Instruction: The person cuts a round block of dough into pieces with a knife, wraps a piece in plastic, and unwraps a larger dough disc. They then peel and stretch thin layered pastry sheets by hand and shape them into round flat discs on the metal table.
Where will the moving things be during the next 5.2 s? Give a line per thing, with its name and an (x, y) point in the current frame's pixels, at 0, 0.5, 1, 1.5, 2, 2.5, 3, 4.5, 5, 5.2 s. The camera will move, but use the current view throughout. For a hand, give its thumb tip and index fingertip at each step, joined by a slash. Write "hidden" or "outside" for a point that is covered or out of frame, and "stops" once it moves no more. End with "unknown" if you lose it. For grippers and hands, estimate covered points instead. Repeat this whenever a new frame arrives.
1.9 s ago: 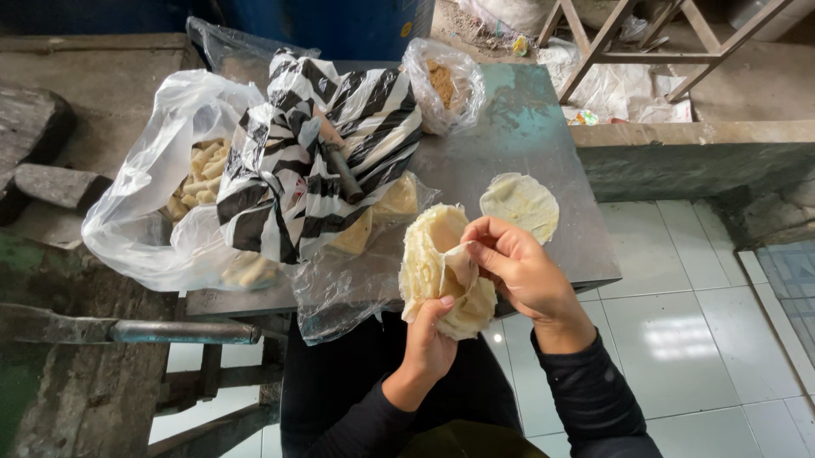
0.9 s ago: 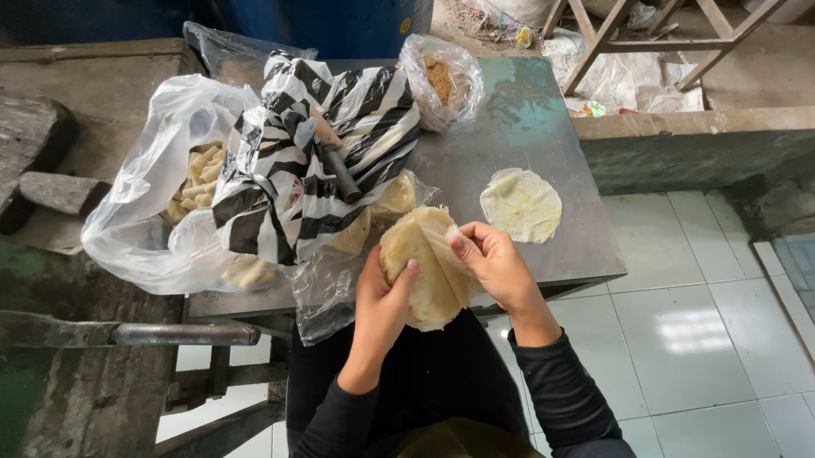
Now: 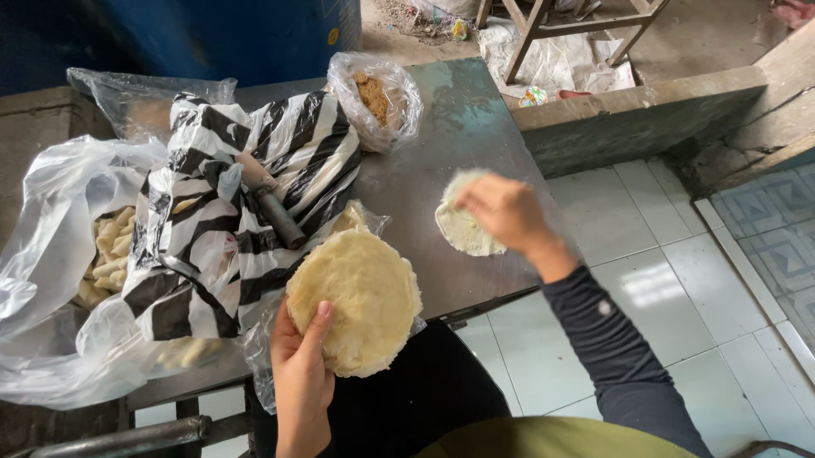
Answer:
thin round pastry sheet: (469, 197) (469, 219) (471, 221) (471, 223) (580, 222) (547, 222) (513, 181) (475, 216) stops
left hand: (324, 306)/(317, 279) (330, 296)/(322, 276) (321, 283)/(285, 262) (460, 225)/(490, 185) (436, 192)/(440, 192) (508, 207)/(522, 162) (493, 180)/(489, 172) (349, 253)/(349, 232) (319, 346)/(304, 331) (321, 343)/(320, 338)
right hand: (459, 200)/(466, 196) (478, 190)/(477, 185) (484, 186)/(488, 185) (496, 192)/(493, 189) (615, 184)/(604, 187) (559, 189)/(549, 183) (531, 200)/(535, 187) (381, 302)/(378, 283) (343, 331)/(338, 313) (337, 330)/(332, 319)

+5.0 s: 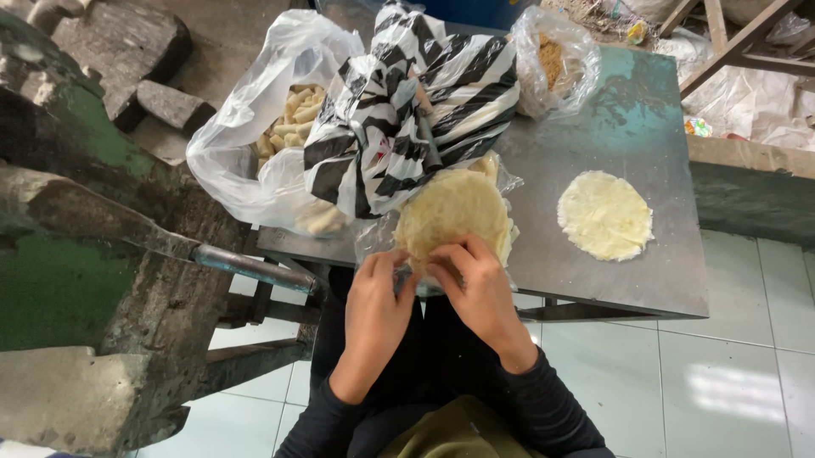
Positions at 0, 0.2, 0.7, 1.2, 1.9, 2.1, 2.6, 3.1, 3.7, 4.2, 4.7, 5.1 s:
thin round pastry sheet: (453, 221) (453, 222) (446, 241) (453, 217) (464, 208) (465, 216) (508, 225) (644, 243) (602, 213) (600, 215) (607, 218) (607, 218)
left hand: (409, 273)/(402, 255) (411, 272)/(412, 267) (426, 263)/(417, 248) (409, 238)/(404, 226) (428, 224)/(415, 194) (425, 223)/(414, 191) (488, 246)/(459, 194) (624, 259)/(658, 171) (544, 194)/(546, 203) (547, 197)/(553, 198) (409, 219)/(415, 197) (429, 239)/(420, 218)
right hand: (434, 270)/(436, 253) (430, 267)/(430, 255) (468, 250)/(463, 243) (430, 247)/(432, 221) (444, 228)/(445, 208) (478, 209)/(479, 200) (554, 200)/(541, 199) (673, 229)/(659, 233) (568, 230)/(567, 225) (562, 240)/(565, 228) (489, 230)/(479, 211) (458, 211)/(455, 201)

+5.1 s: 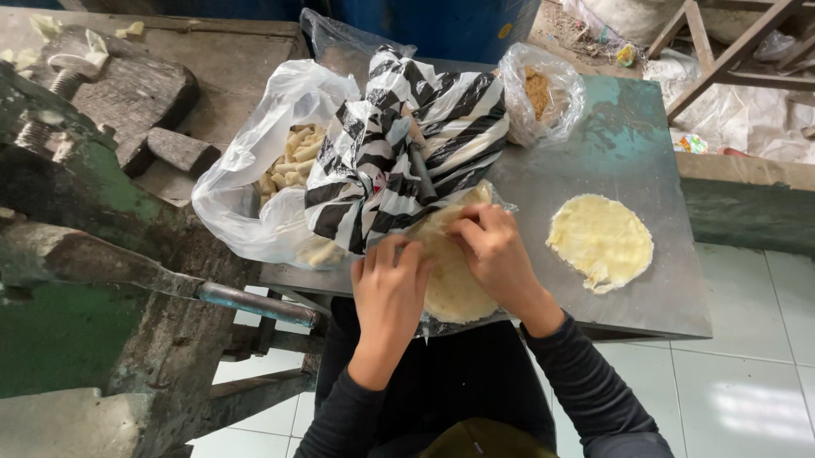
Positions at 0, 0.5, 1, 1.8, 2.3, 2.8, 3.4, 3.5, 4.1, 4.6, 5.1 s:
thin round pastry sheet: (448, 262) (457, 281) (453, 304) (556, 324) (641, 251) (597, 243) (604, 238) stops
thin round pastry sheet: hidden hidden hidden hidden hidden hidden hidden hidden (458, 263) (458, 263) (466, 247)
left hand: (429, 267)/(419, 247) (441, 286)/(446, 263) (423, 301)/(439, 286) (511, 310)/(520, 297) (600, 207)/(601, 202) (564, 202)/(560, 202) (579, 205)/(563, 190) (579, 210)/(567, 192) (438, 234)/(437, 220) (432, 236)/(436, 226) (462, 246)/(458, 231)
right hand: (455, 239)/(452, 229) (477, 270)/(464, 250) (481, 314)/(466, 286) (591, 321)/(571, 310) (679, 228)/(673, 223) (621, 216)/(627, 217) (627, 214)/(646, 202) (627, 216)/(646, 201) (488, 228)/(493, 221) (489, 239)/(497, 233) (484, 257)/(485, 251)

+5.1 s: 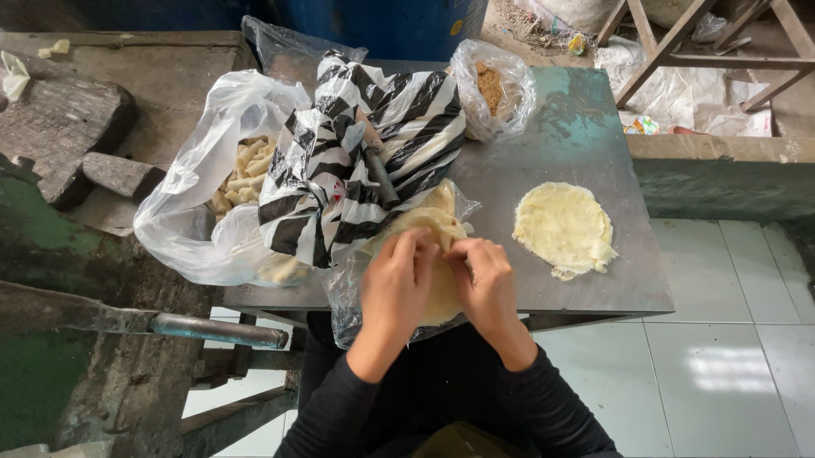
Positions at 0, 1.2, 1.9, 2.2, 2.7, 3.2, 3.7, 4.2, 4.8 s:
thin round pastry sheet: (433, 248) (402, 281) (451, 324) (492, 305) (476, 311) (496, 347) (491, 331) (499, 336) (493, 343)
left hand: (429, 247)/(424, 232) (365, 302)/(372, 291) (439, 317)/(442, 286) (458, 314)/(478, 282) (465, 315)/(474, 295) (483, 332)/(488, 322) (475, 335)/(479, 332) (497, 332)/(493, 321) (482, 321)/(485, 306)
right hand: (453, 256)/(453, 250) (441, 250)/(440, 228) (472, 387)/(484, 317) (509, 334)/(520, 320) (503, 337)/(499, 330) (500, 330)/(501, 322) (512, 322)/(503, 316) (539, 331)/(510, 314) (505, 338)/(504, 315)

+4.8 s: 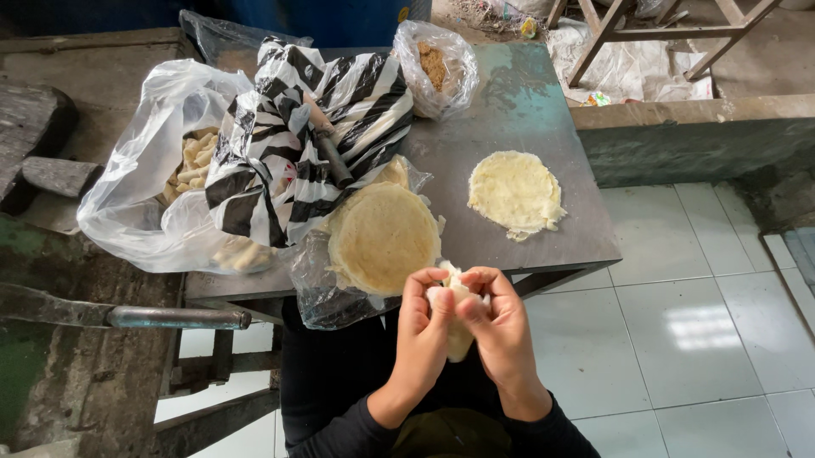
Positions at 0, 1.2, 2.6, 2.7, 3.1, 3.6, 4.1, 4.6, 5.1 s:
thin round pastry sheet: (456, 309) (457, 295) (449, 276) (452, 268) (446, 273) (530, 239) (551, 186) (527, 194) (508, 202)
thin round pastry sheet: hidden hidden hidden hidden hidden (387, 263) (481, 199) (443, 204) (440, 206)
left hand: (445, 291)/(447, 277) (435, 269)/(442, 263) (441, 249)/(434, 247) (429, 246)/(424, 246) (406, 244)/(415, 248) (320, 199)/(336, 213) (546, 173)/(540, 168) (498, 161)/(495, 154) (487, 166)/(488, 164)
right hand: (466, 303)/(465, 283) (474, 264)/(471, 264) (461, 266)/(467, 266) (481, 261)/(479, 262) (460, 267)/(454, 259) (586, 200)/(580, 202) (586, 146)/(578, 148) (563, 163)/(562, 158) (532, 177)/(539, 172)

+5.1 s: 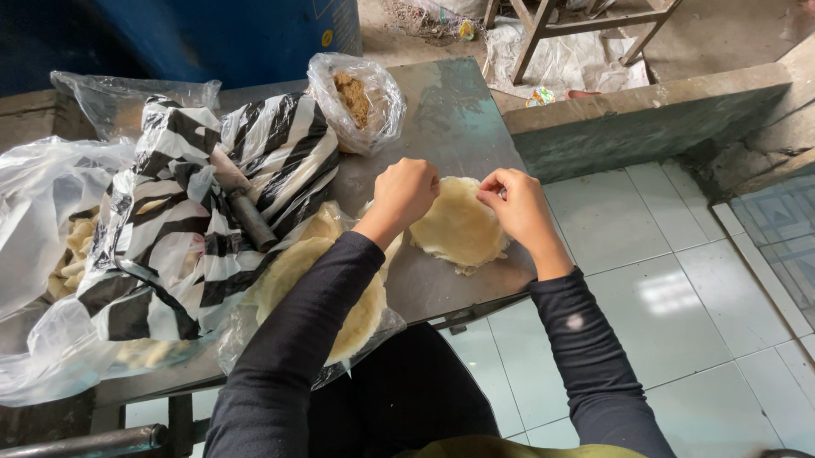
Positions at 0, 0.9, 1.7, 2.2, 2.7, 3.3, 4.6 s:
thin round pastry sheet: (388, 235) (466, 187) (456, 218) stops
thin round pastry sheet: hidden hidden hidden hidden hidden (329, 290) (342, 272)
left hand: (431, 188)/(432, 185) (454, 167)/(455, 147) (427, 243)/(432, 244) (474, 270)/(468, 253) (363, 265)/(366, 247) (313, 294)/(297, 271) (330, 315)/(326, 295)
right hand: (478, 194)/(485, 187) (494, 157)/(495, 152) (500, 236)/(487, 229) (506, 209)/(510, 203) (437, 234)/(440, 224) (357, 255)/(363, 238) (358, 237)/(343, 238)

